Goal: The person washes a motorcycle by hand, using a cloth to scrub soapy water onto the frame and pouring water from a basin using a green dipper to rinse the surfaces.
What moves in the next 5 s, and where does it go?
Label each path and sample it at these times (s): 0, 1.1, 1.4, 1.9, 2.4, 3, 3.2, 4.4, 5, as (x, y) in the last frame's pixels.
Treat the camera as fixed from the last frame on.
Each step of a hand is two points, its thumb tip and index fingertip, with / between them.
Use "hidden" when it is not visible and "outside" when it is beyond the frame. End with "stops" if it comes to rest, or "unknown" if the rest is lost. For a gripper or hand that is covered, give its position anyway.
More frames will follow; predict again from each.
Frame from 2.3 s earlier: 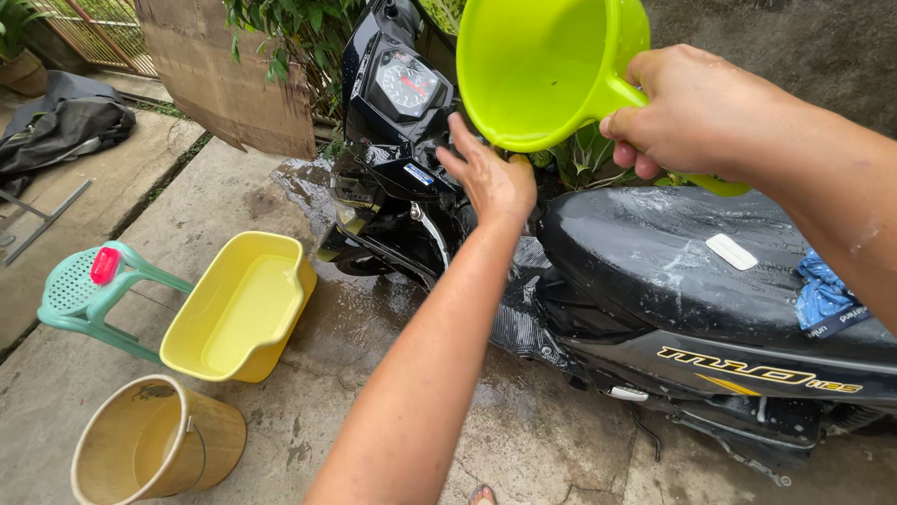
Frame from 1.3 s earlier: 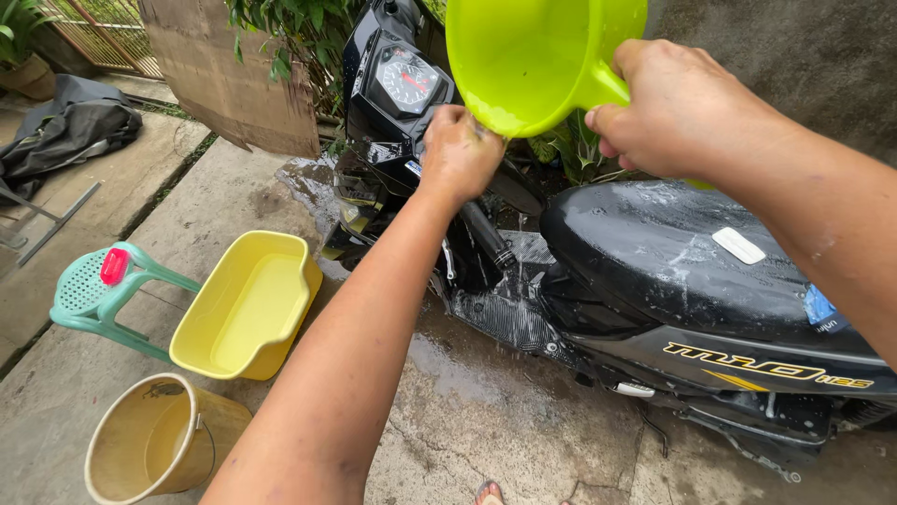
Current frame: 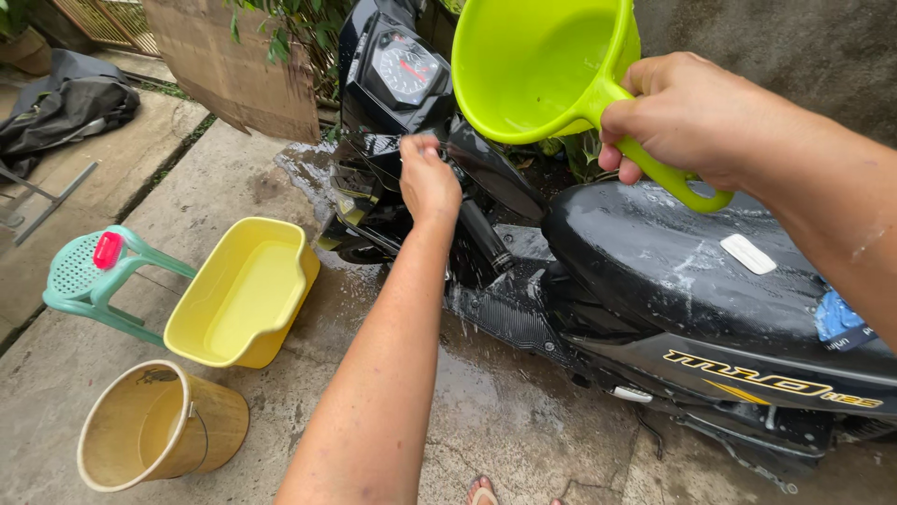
green plastic dipper: (552, 65) (485, 45) (452, 38) (440, 34) (425, 31) (416, 40) (431, 47) outside outside
left hand: (433, 149)/(432, 146) (447, 120)/(456, 126) (475, 128)/(472, 122) (432, 140)/(394, 114) (436, 122)/(383, 100) (415, 128)/(364, 136) (386, 171)/(408, 186) (438, 120)/(399, 80) (432, 101)/(385, 77)
right hand: (611, 129)/(606, 131) (537, 87)/(542, 94) (522, 80)/(533, 84) (495, 95)/(506, 101) (475, 91)/(488, 96) (487, 87)/(496, 87) (499, 88)/(503, 90) (481, 45)/(496, 39) outside

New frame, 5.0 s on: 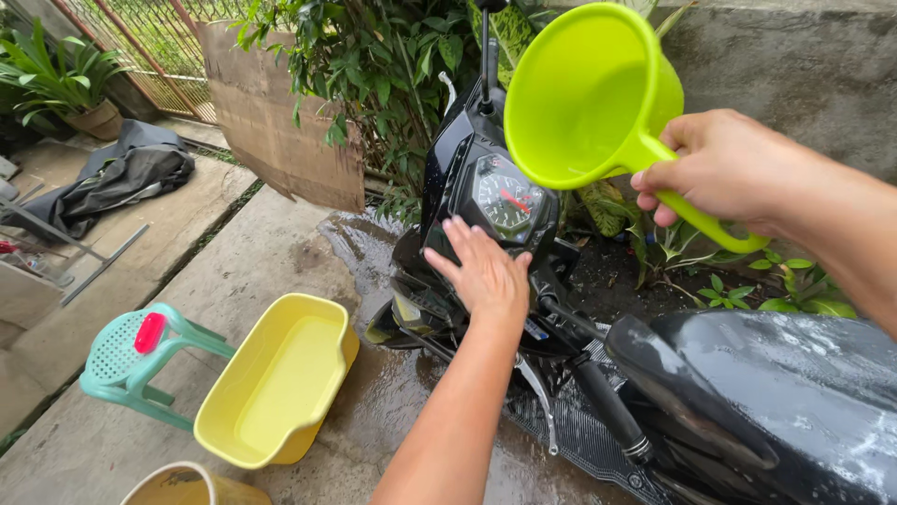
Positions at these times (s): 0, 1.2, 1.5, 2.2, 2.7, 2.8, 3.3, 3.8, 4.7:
green plastic dipper: (594, 101) (516, 20) outside outside outside outside outside outside (498, 99)
left hand: (523, 257)/(470, 226) (506, 126)/(463, 107) (504, 125)/(487, 71) outside outside outside (536, 58)/(524, 55) (516, 152)/(504, 111) (407, 213)/(389, 177)
right hand: (634, 177)/(646, 184) (540, 91)/(559, 101) (591, 29)/(608, 39) outside outside outside outside (648, 23)/outside (532, 203)/(572, 162)

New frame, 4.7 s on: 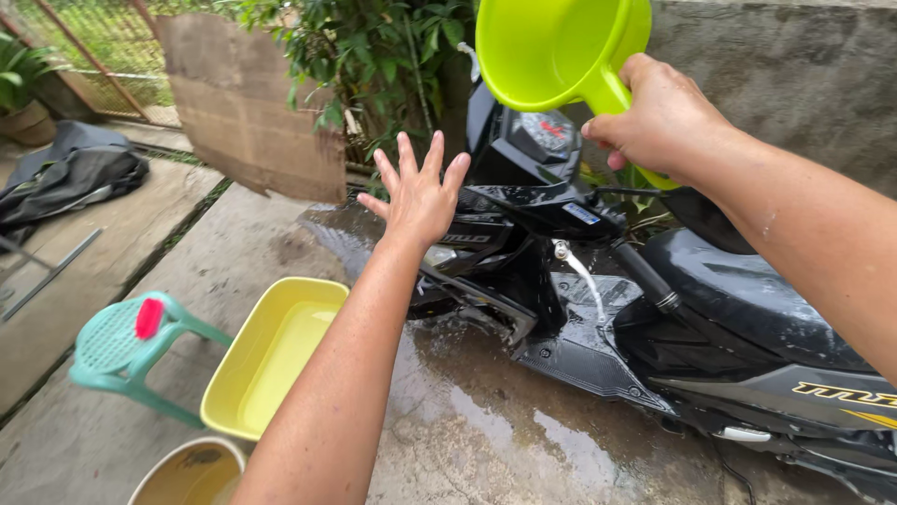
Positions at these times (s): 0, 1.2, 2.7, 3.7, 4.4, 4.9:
green plastic dipper: (563, 45) (151, 168) (327, 346) (273, 371) (258, 306) (333, 262)
left hand: (465, 161)/(438, 135) (130, 242)/(125, 226) (247, 374)/(228, 364) (241, 374)/(217, 364) (237, 309)/(244, 303) (308, 260)/(313, 242)
right hand: (594, 131)/(622, 98) (194, 234)/(215, 217) (346, 365)/(349, 355) (306, 380)/(310, 383) (298, 328)/(303, 334) (368, 281)/(381, 276)

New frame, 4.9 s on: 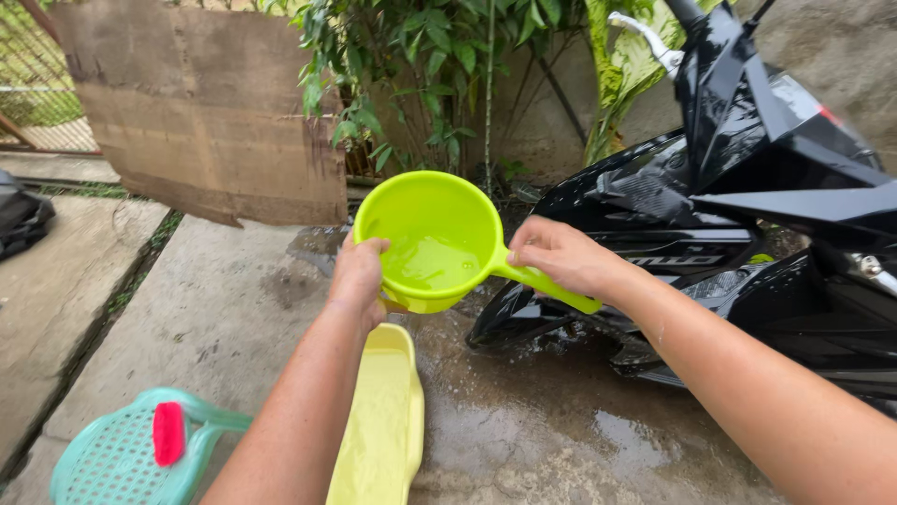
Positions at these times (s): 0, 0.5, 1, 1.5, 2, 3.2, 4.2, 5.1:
green plastic dipper: (432, 241) (594, 207) (648, 178) (598, 166) (655, 151) (797, 99) (881, 119) (667, 175)
left hand: (383, 245)/(377, 220) (556, 183)/(558, 176) (622, 135)/(624, 136) (570, 126)/(574, 128) (619, 104)/(622, 109) (689, 109)/(671, 86) (771, 88)/(787, 69) (644, 160)/(660, 184)
right hand: (512, 255)/(519, 247) (592, 195)/(578, 201) (657, 136)/(649, 132) (735, 146)/(774, 100) (732, 181)/(747, 173) outside outside (752, 190)/(782, 210)

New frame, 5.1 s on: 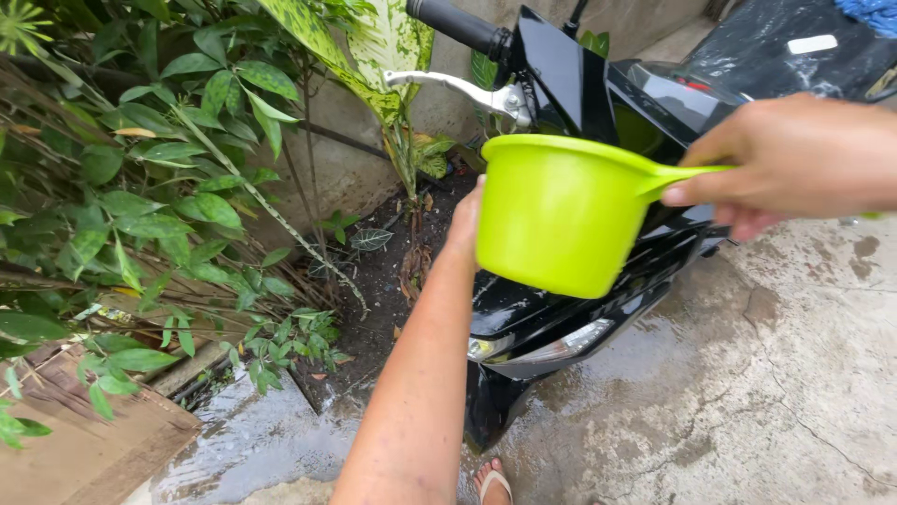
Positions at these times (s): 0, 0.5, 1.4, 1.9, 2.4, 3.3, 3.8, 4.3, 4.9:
green plastic dipper: (563, 210) (555, 222) (638, 139) (615, 149) (627, 162) (783, 246) outside (863, 209) (862, 256)
left hand: (490, 173)/(516, 181) (425, 193)/(450, 193) (550, 193)/(535, 207) (516, 190)/(514, 200) (567, 201)/(565, 208) (608, 261)/(608, 248) (645, 243)/(635, 237) (643, 233)/(628, 230) (656, 298)/(657, 273)
right hand: (679, 196)/(701, 188) (646, 218)/(668, 216) (757, 154)/(774, 116) (751, 154)/(756, 148) (766, 188)/(754, 149) outside/(863, 255) outside outside outside/(887, 291)

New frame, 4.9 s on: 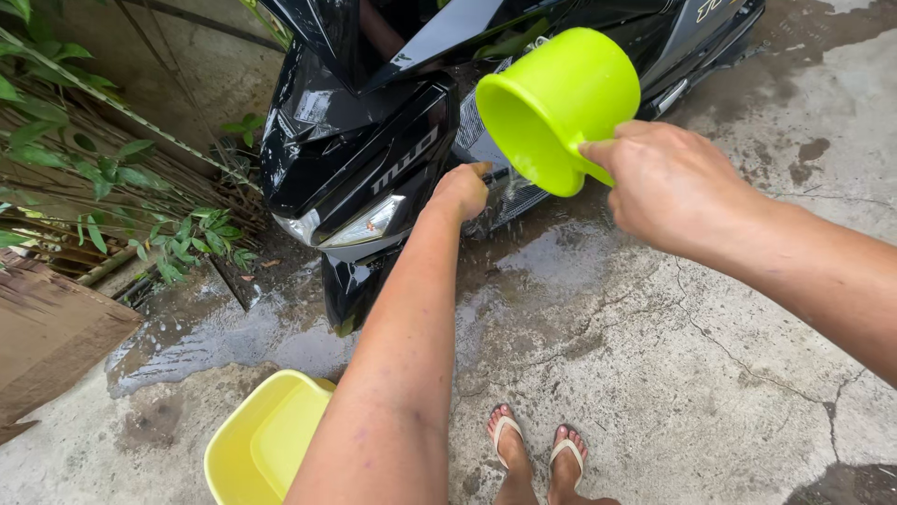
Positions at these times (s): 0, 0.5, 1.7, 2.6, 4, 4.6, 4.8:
green plastic dipper: (558, 107) (584, 93) (225, 393) outside outside outside outside
left hand: (478, 187)/(489, 163) (455, 180)/(452, 137) (198, 441)/(198, 417) outside outside outside outside
right hand: (632, 190)/(590, 147) (628, 167)/(603, 132) (349, 384)/(332, 330) outside outside outside outside

